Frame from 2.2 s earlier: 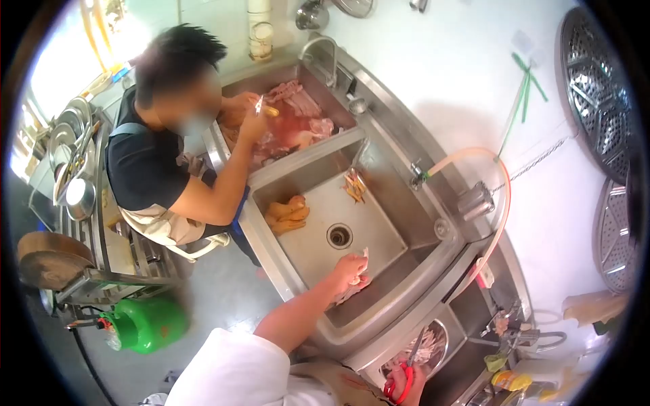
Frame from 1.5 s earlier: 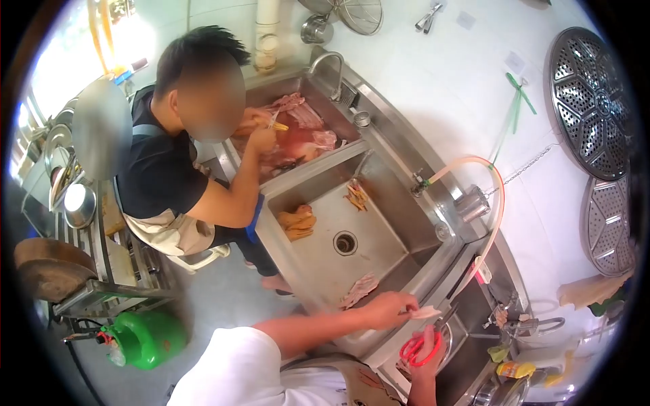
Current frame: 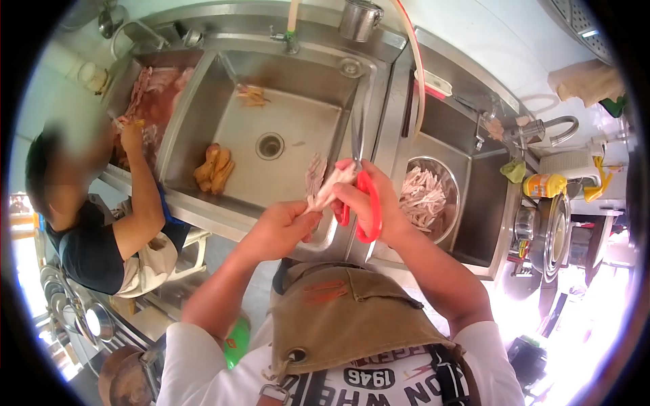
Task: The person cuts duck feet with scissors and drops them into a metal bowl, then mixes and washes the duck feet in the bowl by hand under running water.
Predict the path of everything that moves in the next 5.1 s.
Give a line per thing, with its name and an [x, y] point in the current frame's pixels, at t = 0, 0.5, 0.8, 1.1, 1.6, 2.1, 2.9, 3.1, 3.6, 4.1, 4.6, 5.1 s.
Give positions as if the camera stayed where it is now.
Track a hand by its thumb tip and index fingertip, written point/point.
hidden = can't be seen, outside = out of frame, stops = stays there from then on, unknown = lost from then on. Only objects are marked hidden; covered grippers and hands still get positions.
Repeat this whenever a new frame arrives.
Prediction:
red-handled scissors: [359, 173] [363, 242] [365, 241] [362, 240] [360, 233] [354, 223] [373, 201] [374, 205] [453, 231] [422, 197] [401, 188] [341, 156]
pale duck foot: [330, 189] [325, 182] [328, 181] [331, 182] [342, 185] [338, 173] [347, 201] [348, 204] hidden hidden hidden hidden
pale duck foot: hidden hidden hidden hidden hidden hidden hidden hidden hidden hidden [310, 180] [317, 165]
left hand: [315, 215]/[318, 223] [311, 207]/[301, 217] [314, 205]/[305, 214] [315, 209]/[304, 217] [330, 221]/[318, 224] [322, 206]/[316, 208] [326, 203]/[330, 215] [324, 206]/[330, 214] [366, 169]/[358, 158] [313, 203]/[310, 206] [307, 191]/[302, 197] [306, 187]/[310, 193]
right hand: [339, 189]/[341, 172] [362, 263]/[357, 257] [363, 261]/[356, 255] [361, 258]/[353, 255] [355, 248]/[351, 252] [345, 232]/[344, 243] [362, 207]/[357, 216] [363, 214]/[356, 206] [445, 230]/[439, 221] [415, 200]/[412, 198] [391, 192]/[387, 191] [318, 162]/[329, 162]

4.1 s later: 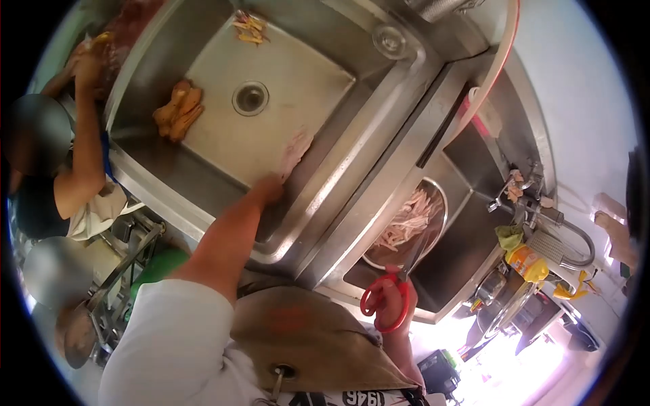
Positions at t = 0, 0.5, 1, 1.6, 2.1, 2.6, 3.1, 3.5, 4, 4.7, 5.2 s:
red-handled scissors: [400, 277] [380, 274] [309, 247] [315, 275] [293, 356] [288, 347] [292, 344] [293, 343] [292, 330] [306, 332] [394, 325]
pale duck foot: hidden [282, 168] [271, 235] [268, 268] [271, 254] [270, 273] [277, 270] [287, 260] [303, 259] [280, 306] [397, 270]
left hand: [282, 182]/[279, 183] [274, 182]/[267, 185] [251, 254]/[257, 251] [233, 294]/[239, 280] [237, 281]/[228, 270] [237, 298]/[225, 288] [242, 297]/[226, 292] [241, 292]/[235, 288] [262, 294]/[259, 286] [243, 300]/[251, 299] [359, 285]/[361, 266]
right hand: [390, 282]/[389, 268] [363, 281]/[362, 264] [266, 256]/[290, 237] [273, 277]/[280, 266] [278, 377]/[281, 347] [274, 368]/[277, 340] [277, 365]/[277, 338] [279, 361]/[276, 340] [275, 344]/[276, 336] [287, 347]/[279, 325] [378, 332]/[374, 313]

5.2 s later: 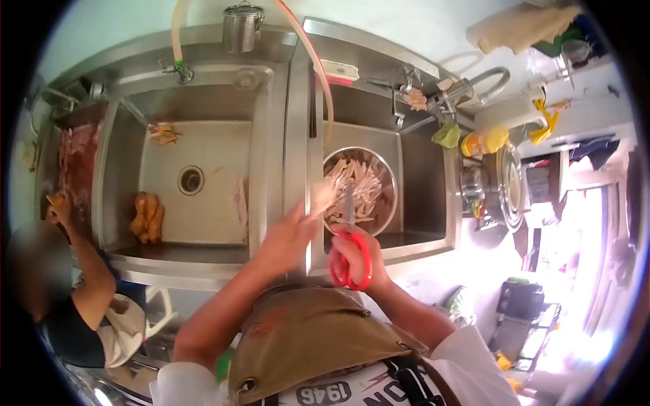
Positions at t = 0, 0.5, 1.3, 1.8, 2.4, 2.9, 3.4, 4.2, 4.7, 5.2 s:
red-handled scissors: [349, 230] [364, 226] [327, 219] [280, 252] [244, 199] [260, 277] [257, 274] [252, 264] [253, 222] [282, 239]
pale duck foot: hidden [238, 198] [212, 184] [217, 200] [216, 211] [215, 211] [219, 213] [237, 211] [235, 224] [225, 199]
left hand: [301, 220]/[298, 211] [229, 213]/[228, 213] [214, 198]/[217, 206] [210, 226]/[217, 232] [208, 240]/[219, 248] [205, 241]/[202, 252] [208, 248]/[203, 255] [229, 256]/[229, 251] [215, 246]/[218, 256] [210, 228]/[215, 232]
right hand: [337, 241]/[329, 234] [358, 231]/[351, 231] [320, 229]/[315, 228] [272, 276]/[267, 244] [225, 213]/[228, 210] [258, 296]/[258, 285] [251, 289]/[254, 286] [245, 277]/[255, 285] [239, 233]/[236, 228] [273, 267]/[265, 234]

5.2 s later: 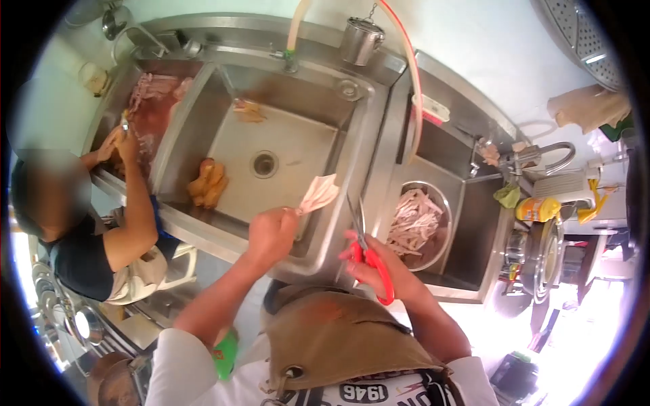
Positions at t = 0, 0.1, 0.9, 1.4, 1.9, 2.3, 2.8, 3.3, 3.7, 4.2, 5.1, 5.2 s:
red-handled scissors: [364, 247] [377, 257] [411, 234] [397, 229] [336, 223] [330, 209] [321, 217] [341, 267] [332, 272] [330, 274] [332, 269] [334, 263]
pale duck foot: [318, 195] [332, 200] hidden hidden hidden hidden hidden hidden hidden hidden hidden hidden
pale duck foot: [310, 197] [310, 197] [310, 197] [309, 201] [304, 180] [313, 211] [303, 212] [301, 193] [306, 206] [313, 211] [325, 198] [330, 192]
left hand: [295, 216]/[296, 221] [324, 217]/[323, 219] [311, 205]/[307, 206] [311, 202]/[307, 206] [289, 189]/[291, 192] [290, 228]/[295, 222] [279, 224]/[283, 231] [285, 222]/[276, 226] [285, 232]/[276, 234] [290, 239]/[280, 242] [300, 233]/[297, 226] [303, 228]/[303, 221]
right hand: [350, 269]/[347, 237] [365, 278]/[363, 248] [402, 242]/[398, 234] [390, 236]/[384, 231] [323, 235]/[327, 221] [318, 214]/[315, 204] [309, 213]/[298, 213] [332, 287]/[328, 266] [324, 291]/[320, 279] [324, 290]/[319, 283] [323, 283]/[315, 273] [325, 281]/[317, 270]

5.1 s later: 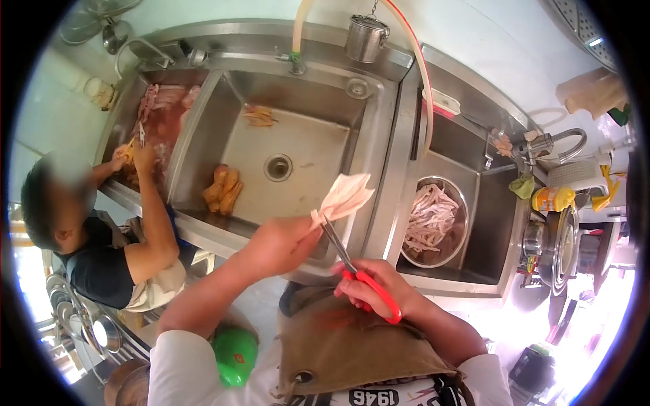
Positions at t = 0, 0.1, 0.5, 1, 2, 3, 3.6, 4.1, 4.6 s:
red-handled scissors: [352, 270] [354, 264] [360, 266] [361, 268] [361, 268] [359, 229] [351, 270] [340, 255] [366, 254]
pale duck foot: [342, 199] [347, 193] [335, 191] [344, 204] [356, 211] [334, 224] [321, 202] [338, 209] [310, 208]
left hand: [319, 235]/[315, 229] [322, 230]/[321, 223] [317, 219]/[308, 228] [321, 227]/[305, 233] [334, 248]/[326, 247] [316, 233]/[318, 240] [287, 223]/[295, 224] [304, 234]/[306, 230] [297, 226]/[298, 237]
right hand: [343, 284]/[335, 274] [345, 282]/[337, 271] [352, 281]/[342, 276] [356, 282]/[345, 278] [355, 283]/[343, 277] [350, 237]/[337, 231] [342, 289]/[334, 261] [337, 279]/[331, 259] [356, 270]/[353, 256]

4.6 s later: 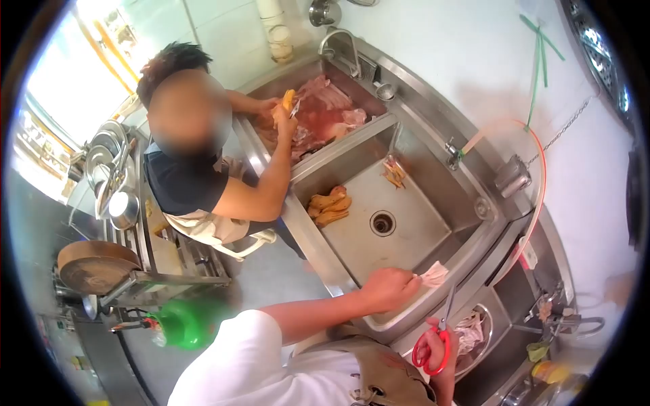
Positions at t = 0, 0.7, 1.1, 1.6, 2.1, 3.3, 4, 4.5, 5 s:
red-handled scissors: [442, 327] [444, 384] [439, 403] [450, 384] [451, 370] [469, 349] [467, 358] [448, 365] [444, 359]
pale duck foot: [433, 275] [417, 298] hidden hidden hidden hidden hidden hidden hidden
left hand: [418, 281]/[406, 288] [405, 313]/[405, 309] [427, 333]/[426, 328] [403, 344]/[401, 339] [428, 376]/[423, 370] [413, 342]/[408, 340] [420, 357]/[413, 352] [458, 356]/[453, 362] [451, 342]/[450, 352]
right hand: [432, 333]/[429, 324] [432, 385]/[426, 384] [437, 399]/[425, 401] [447, 379]/[438, 388] [445, 375]/[440, 372] [462, 351]/[456, 351] [461, 363]/[456, 355] [458, 370]/[439, 374] [450, 369]/[429, 372]

